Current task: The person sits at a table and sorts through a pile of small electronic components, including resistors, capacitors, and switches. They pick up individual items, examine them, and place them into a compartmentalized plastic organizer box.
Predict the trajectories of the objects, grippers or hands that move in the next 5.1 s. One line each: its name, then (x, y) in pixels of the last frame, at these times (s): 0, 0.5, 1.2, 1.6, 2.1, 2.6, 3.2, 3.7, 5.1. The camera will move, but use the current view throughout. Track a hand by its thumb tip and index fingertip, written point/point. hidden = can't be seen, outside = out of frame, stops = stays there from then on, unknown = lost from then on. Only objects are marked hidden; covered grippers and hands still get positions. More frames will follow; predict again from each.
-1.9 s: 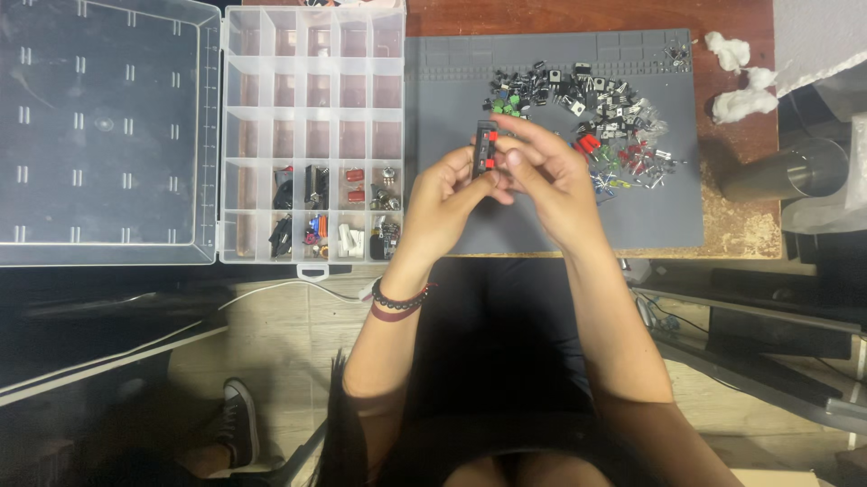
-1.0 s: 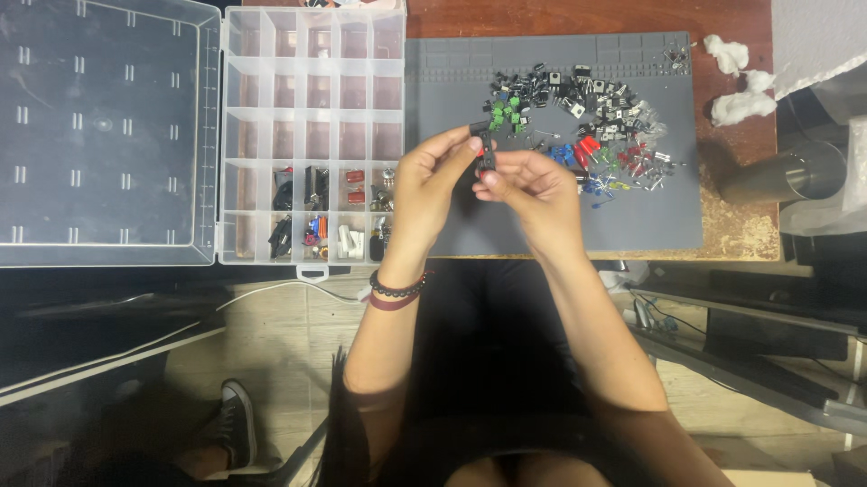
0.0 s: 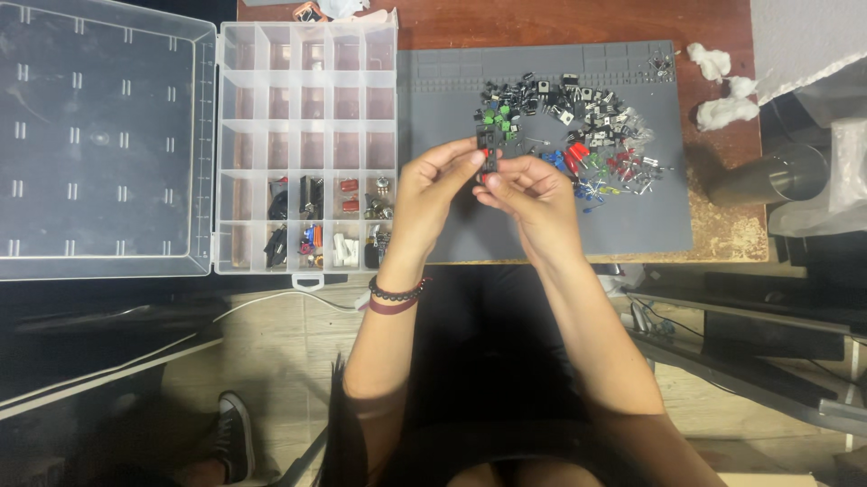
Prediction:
black speaker terminal with red clips: (488, 153) (489, 153) (497, 152) (476, 156) (470, 158) (481, 156) (468, 152) (285, 184) (261, 197)
left hand: (480, 156)/(482, 139) (490, 162)/(484, 135) (488, 169)/(483, 138) (473, 161)/(471, 137) (456, 140)/(462, 132) (480, 150)/(473, 130) (456, 153)/(462, 138) (302, 187)/(280, 176) (255, 180)/(256, 174)
right hand: (491, 178)/(492, 168) (493, 174)/(493, 166) (500, 170)/(505, 165) (473, 179)/(481, 170) (463, 183)/(472, 178) (478, 177)/(483, 171) (459, 181)/(465, 172) (475, 177)/(475, 173) (609, 127)/(607, 127)

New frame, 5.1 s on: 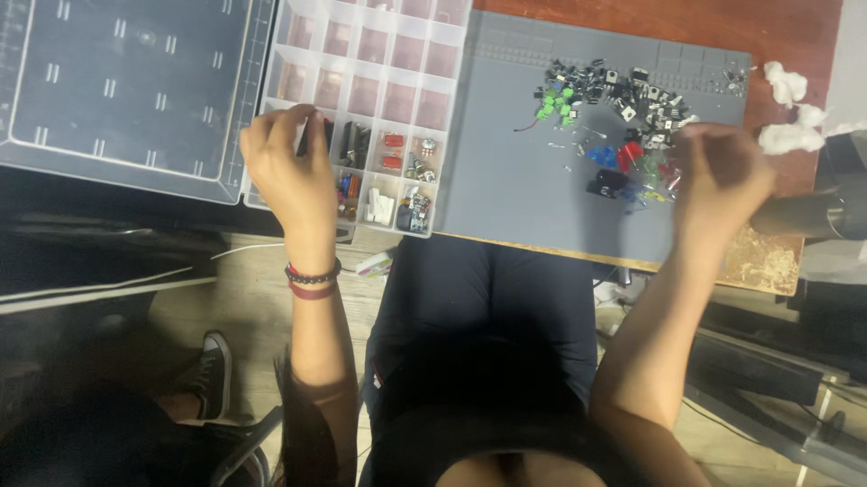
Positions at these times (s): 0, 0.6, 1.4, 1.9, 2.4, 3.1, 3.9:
tiny component with wire leads: hidden (573, 175) (545, 160) (537, 154) (544, 152) (551, 153) (556, 149)
left hand: (313, 117)/(315, 111) (521, 134)/(525, 125) (545, 161)/(546, 150) (532, 155)/(536, 144) (541, 157)/(543, 144) (547, 157)/(550, 146) (542, 151)/(557, 142)
right hand: (687, 133)/(684, 132) (574, 179)/(583, 167) (545, 164)/(551, 159) (541, 155)/(545, 155) (548, 155)/(550, 155) (559, 153)/(557, 156) (569, 152)/(562, 154)

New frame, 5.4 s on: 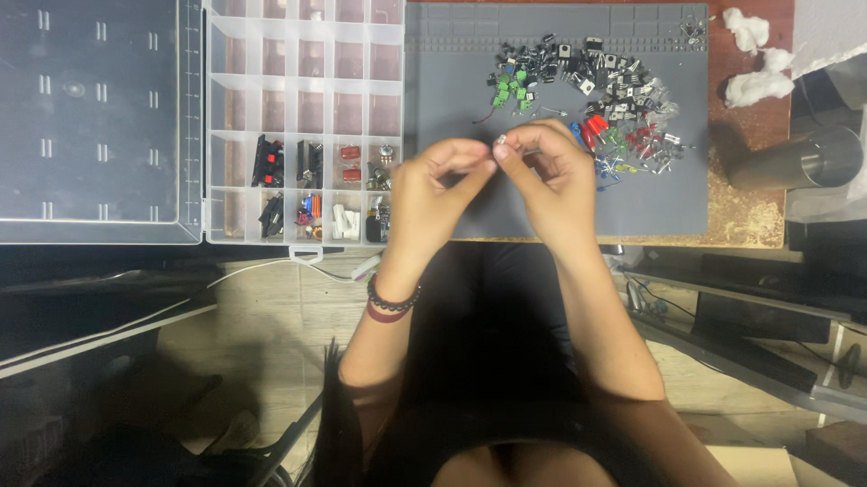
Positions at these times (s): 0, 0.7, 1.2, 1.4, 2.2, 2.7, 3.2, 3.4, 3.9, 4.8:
tiny component with wire leads: (500, 141) (496, 156) (499, 149) (502, 149) (516, 135) (504, 147) (506, 150) (515, 144) (511, 146) (511, 120)
left hand: (493, 164)/(489, 148) (496, 159)/(497, 143) (494, 148)/(494, 134) (502, 154)/(500, 142) (492, 144)/(492, 130) (503, 155)/(501, 143) (500, 165)/(502, 156) (499, 164)/(498, 156) (512, 155)/(512, 145) (439, 162)/(447, 161)
right hand: (498, 146)/(500, 139) (491, 164)/(486, 162) (497, 158)/(496, 155) (499, 155)/(494, 161) (518, 136)/(516, 130) (509, 136)/(503, 129) (515, 140)/(507, 139) (530, 132)/(522, 131) (515, 139)/(512, 134) (520, 113)/(518, 111)

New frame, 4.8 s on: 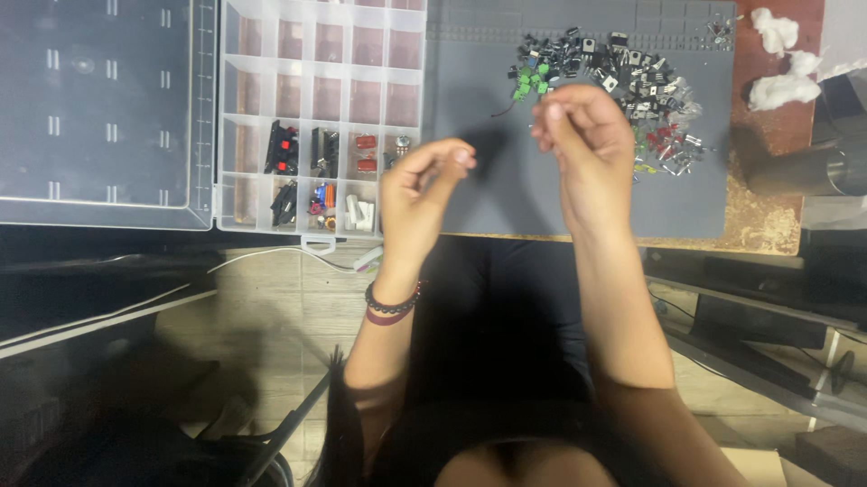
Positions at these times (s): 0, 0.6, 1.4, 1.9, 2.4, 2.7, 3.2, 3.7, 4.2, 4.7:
tiny component with wire leads: (540, 114) (389, 94) hidden hidden hidden hidden hidden hidden hidden hidden
tiny component with wire leads: (539, 127) (539, 127) (539, 127) (541, 130) (532, 131) (526, 142) (493, 137) (501, 152) (499, 157) (503, 149)
left hand: (464, 154)/(471, 153) (374, 135)/(382, 130) (479, 129)/(480, 122) (509, 149)/(509, 146) (526, 140)/(524, 122) (525, 144)/(529, 132) (486, 131)/(473, 102) (500, 156)/(467, 93) (497, 160)/(499, 148) (500, 154)/(501, 143)
right hand: (551, 107)/(548, 105) (393, 97)/(395, 93) (545, 129)/(548, 119) (545, 134)/(544, 135) (541, 135)/(539, 139) (530, 146)/(527, 146) (534, 139)/(530, 142) (503, 162)/(492, 138) (505, 155)/(503, 151) (510, 150)/(508, 145)

